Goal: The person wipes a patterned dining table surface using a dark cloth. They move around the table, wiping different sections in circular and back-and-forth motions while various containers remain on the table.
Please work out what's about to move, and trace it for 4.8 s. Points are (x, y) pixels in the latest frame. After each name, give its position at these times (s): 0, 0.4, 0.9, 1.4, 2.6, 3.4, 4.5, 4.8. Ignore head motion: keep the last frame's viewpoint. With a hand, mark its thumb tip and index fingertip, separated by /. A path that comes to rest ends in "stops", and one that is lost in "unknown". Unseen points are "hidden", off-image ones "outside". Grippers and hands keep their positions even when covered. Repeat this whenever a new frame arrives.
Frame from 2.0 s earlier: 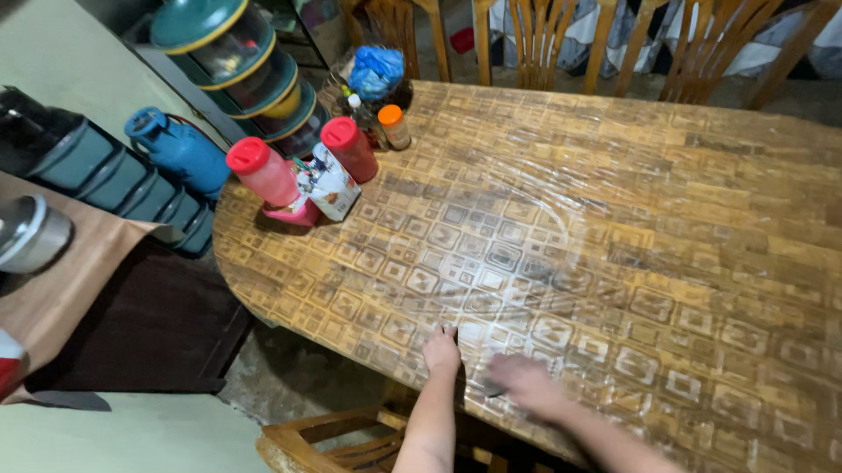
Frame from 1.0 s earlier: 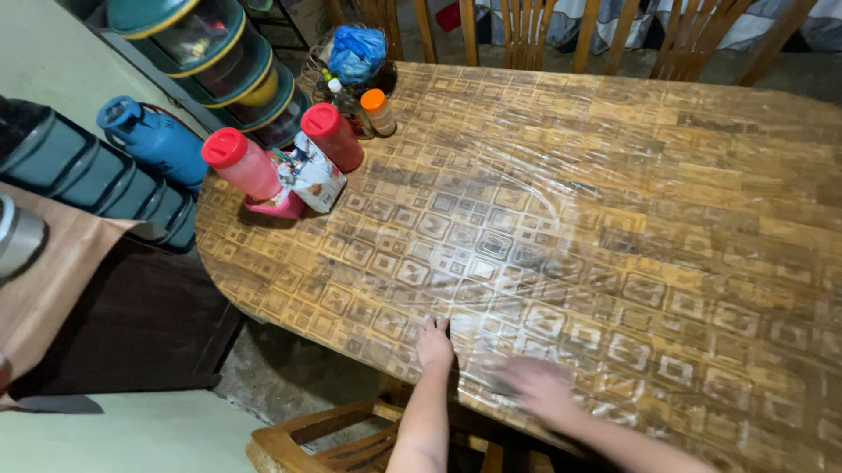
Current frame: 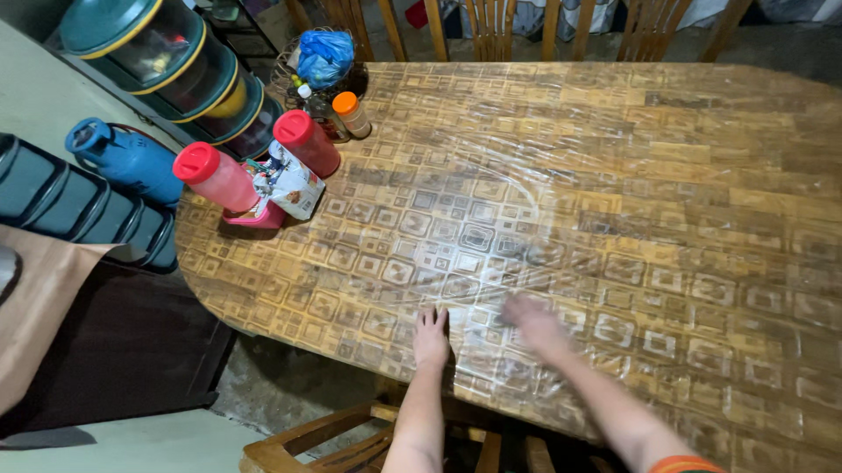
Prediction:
dark gray-brown cloth: (516, 311) (718, 308) (515, 275) hidden (582, 293) (741, 328) (667, 438) (797, 392)
left hand: (440, 329)/(444, 307) (453, 334)/(463, 314) (452, 328)/(445, 305) (444, 322)/(438, 299) (445, 327)/(441, 304) (467, 324)/(455, 302) (575, 386)/(578, 370) (586, 395)/(585, 370)
right hand: (524, 319)/(499, 301) (711, 299)/(713, 284) (516, 286)/(505, 270) unknown

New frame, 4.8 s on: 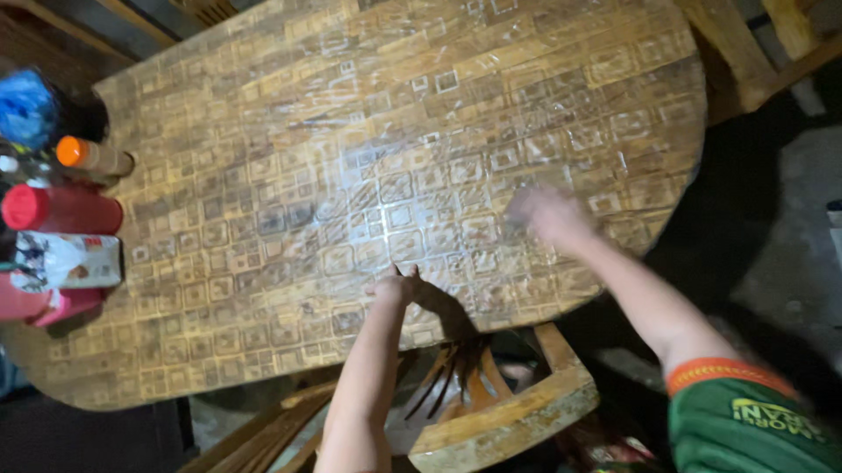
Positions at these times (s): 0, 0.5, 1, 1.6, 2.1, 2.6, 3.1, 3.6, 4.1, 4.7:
dark gray-brown cloth: (525, 208) (565, 288) (598, 191) (576, 171) (630, 72) (619, 108) (555, 152) outside (448, 188) (379, 197)
left hand: (421, 288)/(418, 267) (447, 314)/(426, 296) (512, 284)/(485, 289) (534, 288)/(505, 289) (548, 278)/(518, 276) (589, 214)/(562, 213) (556, 218)/(530, 219) (528, 223)/(498, 224) stops
right hand: (534, 233)/(526, 213) (579, 297)/(552, 286) (609, 195)/(599, 193) (589, 185)/(579, 174) (643, 88)/(622, 82) (629, 99)/(620, 110) (559, 146)/(541, 148) outside (456, 174)/(448, 188) (378, 207)/(376, 207)

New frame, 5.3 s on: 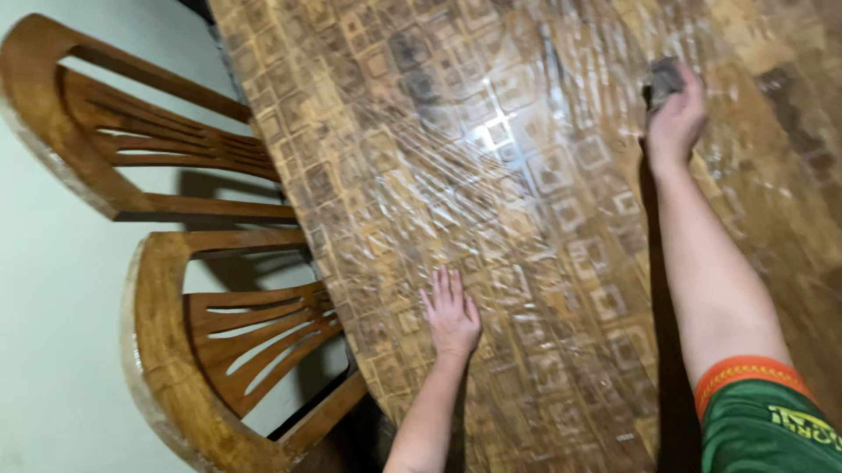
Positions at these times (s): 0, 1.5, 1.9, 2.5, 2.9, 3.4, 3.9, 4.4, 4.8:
dark gray-brown cloth: (664, 84) (612, 162) (786, 109) (615, 104) (713, 198) (683, 251) (619, 218) outside (535, 182)
left hand: (471, 299)/(454, 269) (465, 298)/(452, 271) (465, 298)/(449, 270) (469, 302)/(452, 275) (464, 297)/(449, 271) (465, 305)/(451, 279) (462, 307)/(448, 281) (462, 309)/(447, 282) (465, 314)/(450, 287)
right hand: (673, 98)/(668, 77) (612, 191)/(609, 165) (741, 131)/(770, 112) (615, 134)/(611, 112) (759, 183)/(740, 167) (721, 229)/(718, 212) (605, 226)/(616, 215) (806, 182)/outside (548, 201)/(525, 173)

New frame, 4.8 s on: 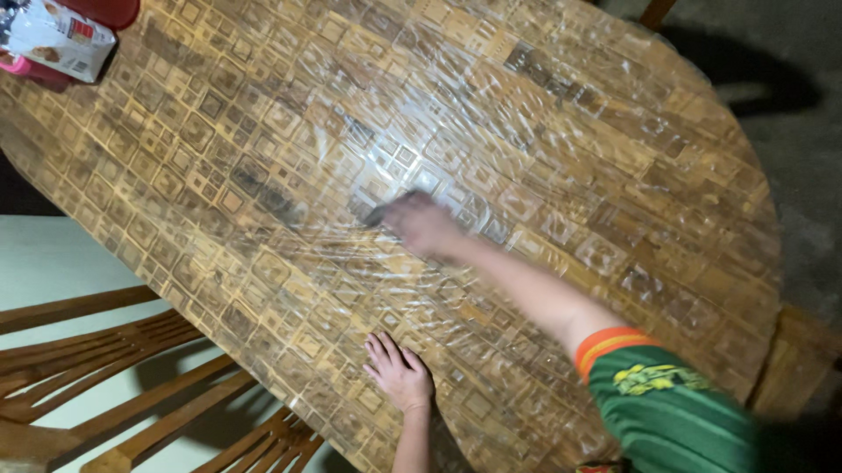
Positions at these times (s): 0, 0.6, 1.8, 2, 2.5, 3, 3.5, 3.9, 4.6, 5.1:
dark gray-brown cloth: (399, 212) (491, 303) (632, 278) (506, 400) (701, 310) (554, 342) (438, 379) (630, 238) (519, 224) (297, 310)
left hand: (405, 350)/(380, 333) (401, 362)/(376, 348) (450, 421)/(422, 402) (449, 406)/(423, 385) (431, 389)/(423, 354) (430, 389)/(399, 353) (410, 386)/(387, 347) (408, 382)/(390, 346) (346, 350)/(328, 332) (339, 337)/(309, 326)
right hand: (417, 223)/(388, 208) (484, 326)/(465, 308) (592, 303)/(593, 283) (510, 422)/(496, 412) (637, 308)/(663, 285) (549, 358)/(532, 342) (450, 391)/(435, 373) (577, 241)/(583, 211) (503, 244)/(497, 225) (310, 318)/(288, 310)

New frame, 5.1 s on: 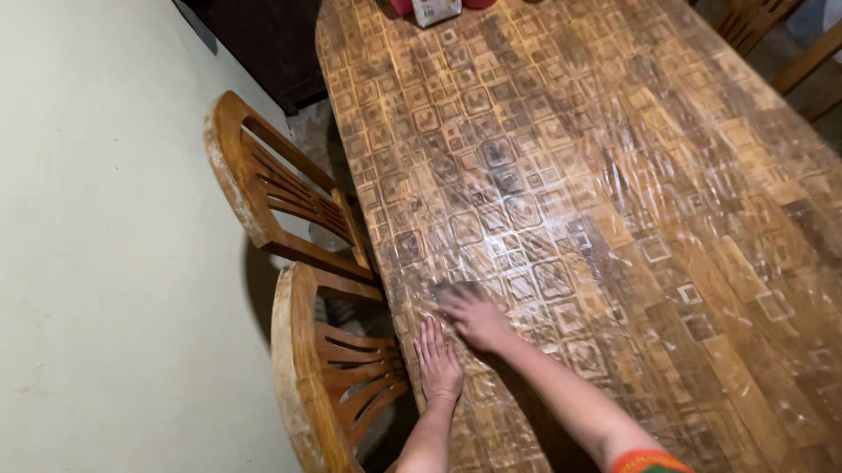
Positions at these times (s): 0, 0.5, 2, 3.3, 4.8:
dark gray-brown cloth: (457, 297) (690, 228) (509, 254) outside (667, 310)
left hand: (451, 343)/(434, 319) (454, 349)/(439, 325) (455, 340)/(441, 314) (602, 456)/(600, 421) outside/(464, 469)
right hand: (463, 309)/(449, 293) (648, 224)/(676, 211) (512, 275)/(511, 260) (841, 421)/outside (637, 334)/(637, 314)

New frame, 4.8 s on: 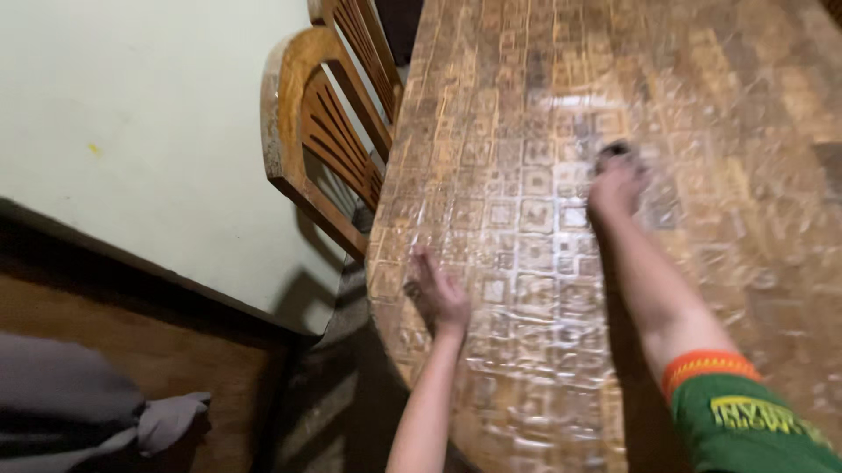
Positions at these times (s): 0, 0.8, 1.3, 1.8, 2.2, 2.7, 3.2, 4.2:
dark gray-brown cloth: (617, 159) (756, 177) (430, 283) (455, 253) (473, 232) (674, 246) (642, 228) (757, 222)
left hand: (447, 273)/(421, 250) (414, 286)/(394, 265) (404, 294)/(387, 275) (441, 288)/(423, 268) (436, 291)/(415, 272) (421, 321)/(402, 296) (422, 336)/(402, 321) (481, 283)/(477, 258)
right hand: (589, 179)/(594, 171) (729, 105)/(722, 100) (436, 301)/(423, 282) (668, 118)/(675, 89) (474, 245)/(459, 226) (675, 263)/(676, 246) (629, 252)/(628, 243) (741, 226)/(738, 219)

